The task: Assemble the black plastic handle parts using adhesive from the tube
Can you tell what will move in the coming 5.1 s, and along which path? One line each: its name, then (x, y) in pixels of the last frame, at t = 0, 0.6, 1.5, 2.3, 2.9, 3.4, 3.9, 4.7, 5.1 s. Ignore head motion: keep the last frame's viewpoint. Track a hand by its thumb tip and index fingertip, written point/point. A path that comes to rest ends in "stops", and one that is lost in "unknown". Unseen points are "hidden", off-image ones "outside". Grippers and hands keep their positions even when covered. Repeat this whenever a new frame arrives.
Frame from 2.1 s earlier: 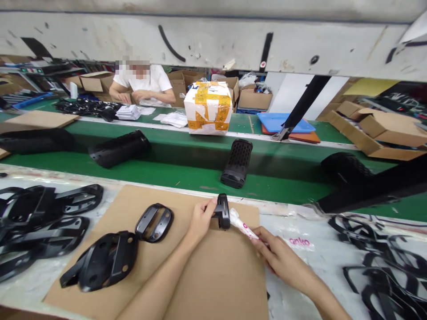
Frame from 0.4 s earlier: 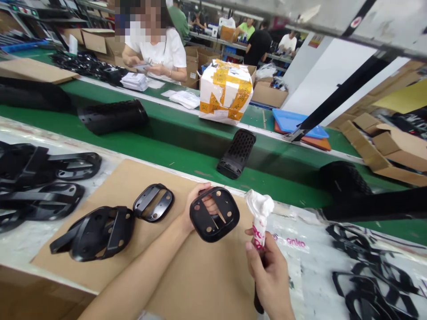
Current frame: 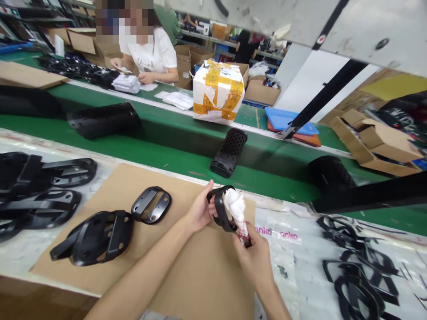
black plastic end cap with attached handle: (223, 208) (237, 207) (228, 205) (225, 204) (223, 205) (222, 200) (218, 194) (226, 203) (226, 205)
black-handled hammer with white wrapped head: (246, 238) (257, 235) (251, 257) (254, 245) (246, 262) (253, 244) (253, 244) (258, 263) (248, 256)
left hand: (216, 179)/(212, 201) (241, 224)/(235, 224) (230, 198)/(222, 210) (227, 196)/(218, 208) (224, 192)/(213, 204) (208, 176)/(204, 196) (202, 170)/(199, 194) (226, 194)/(218, 208) (226, 195)/(220, 209)
right hand: (233, 230)/(233, 231) (242, 217)/(245, 223) (241, 229)/(236, 227) (257, 222)/(249, 216) (233, 232)/(227, 235) (246, 222)/(247, 204) (227, 212)/(229, 198) (249, 236)/(245, 227) (235, 235)/(237, 219)

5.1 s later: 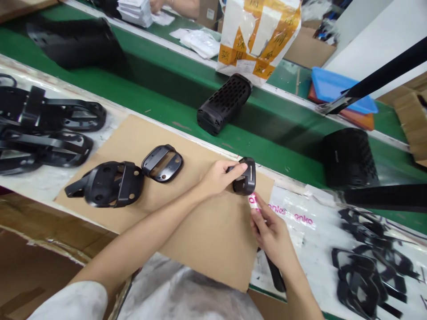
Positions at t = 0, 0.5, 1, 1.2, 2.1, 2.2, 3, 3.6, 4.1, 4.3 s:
black plastic end cap with attached handle: (245, 176) (245, 177) (249, 179) (245, 179) (230, 178) (232, 177) (247, 192) (245, 195) stops
black-handled hammer with white wrapped head: (263, 231) (253, 229) (275, 224) (262, 236) (289, 222) stops
left hand: (247, 165)/(236, 179) (248, 166)/(237, 180) (253, 169)/(240, 182) (250, 167)/(239, 180) (228, 144)/(207, 165) (227, 147)/(207, 167) (251, 175)/(246, 169) (246, 176)/(241, 171) (242, 178)/(240, 170) (245, 180)/(242, 170)
right hand: (248, 208)/(250, 193) (253, 209)/(255, 193) (266, 205)/(271, 191) (250, 211)/(253, 196) (269, 201)/(265, 190) (258, 190)/(243, 184) (254, 181)/(254, 171) (250, 183)/(249, 173) (250, 180)/(246, 173) (247, 181)/(247, 173)

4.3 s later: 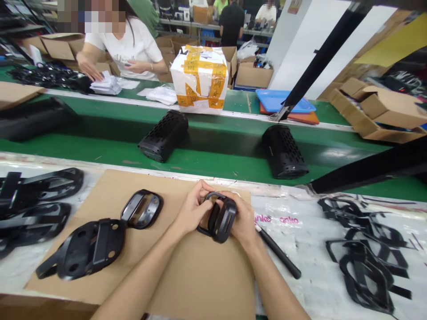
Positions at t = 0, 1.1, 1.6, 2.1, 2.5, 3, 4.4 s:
black plastic end cap with attached handle: (220, 218) (223, 221) (220, 214) (240, 197) (230, 199) (205, 204) (212, 200)
left hand: (216, 204)/(212, 195) (218, 205)/(217, 211) (209, 187)/(210, 203) (219, 199)/(221, 194) (212, 191)/(218, 194) (200, 183)/(192, 201) (205, 186)/(195, 194)
right hand: (220, 203)/(219, 195) (220, 202)/(218, 197) (223, 197)/(224, 189) (225, 199)/(219, 200) (217, 204)/(212, 205) (211, 206)/(203, 213) (227, 197)/(212, 208)

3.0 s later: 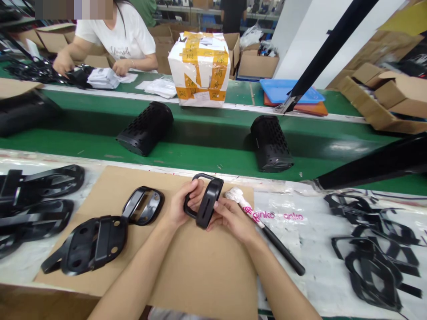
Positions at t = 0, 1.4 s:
right hand: (212, 203)/(205, 210) (229, 194)/(213, 204)

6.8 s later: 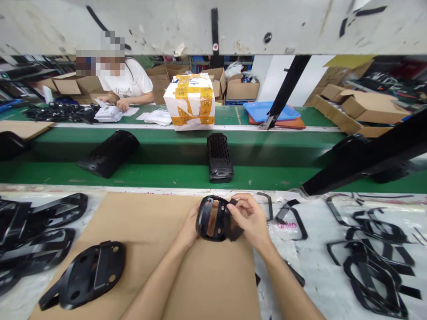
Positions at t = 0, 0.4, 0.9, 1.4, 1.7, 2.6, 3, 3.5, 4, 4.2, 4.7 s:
black plastic slotted end cap: hidden (217, 220) (218, 220) (220, 222) (220, 223) (221, 223) (220, 225) (222, 227) (223, 226) (220, 222) (225, 215)
black plastic loop handle: (233, 220) (222, 222) (217, 221) (213, 219) (211, 218) (211, 219) (210, 220) (210, 223) (208, 222) (207, 220) (210, 217)
right hand: (230, 204)/(231, 199) (232, 206)/(225, 200) (232, 204)/(233, 202) (231, 205)/(230, 205) (229, 208)/(229, 210) (227, 207)/(225, 200) (226, 207)/(223, 202) (227, 208)/(220, 204) (227, 208)/(220, 203) (227, 208)/(221, 197) (220, 221)/(223, 193)

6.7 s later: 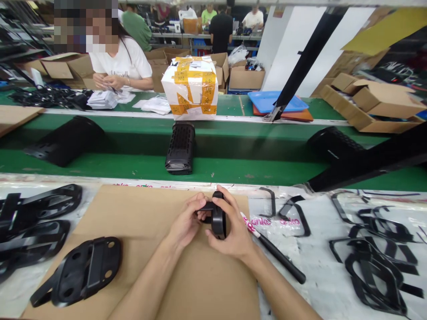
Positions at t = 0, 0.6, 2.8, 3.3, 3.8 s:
black-handled hammer with white wrapped head: (266, 243) (255, 238) (250, 250) (237, 251) (242, 241)
black plastic slotted end cap: (219, 215) (207, 204) (200, 212) (200, 217) (226, 222)
black plastic loop handle: (207, 212) (197, 205) (187, 207) (190, 210) (212, 217)
left hand: (207, 200)/(197, 210) (201, 194)/(189, 208) (188, 191)/(183, 208) (186, 188)/(184, 211) (211, 210)/(214, 206)
right hand: (210, 231)/(212, 198) (246, 232)/(245, 219) (239, 243)/(241, 234) (219, 243)/(223, 231) (228, 221)/(236, 227)

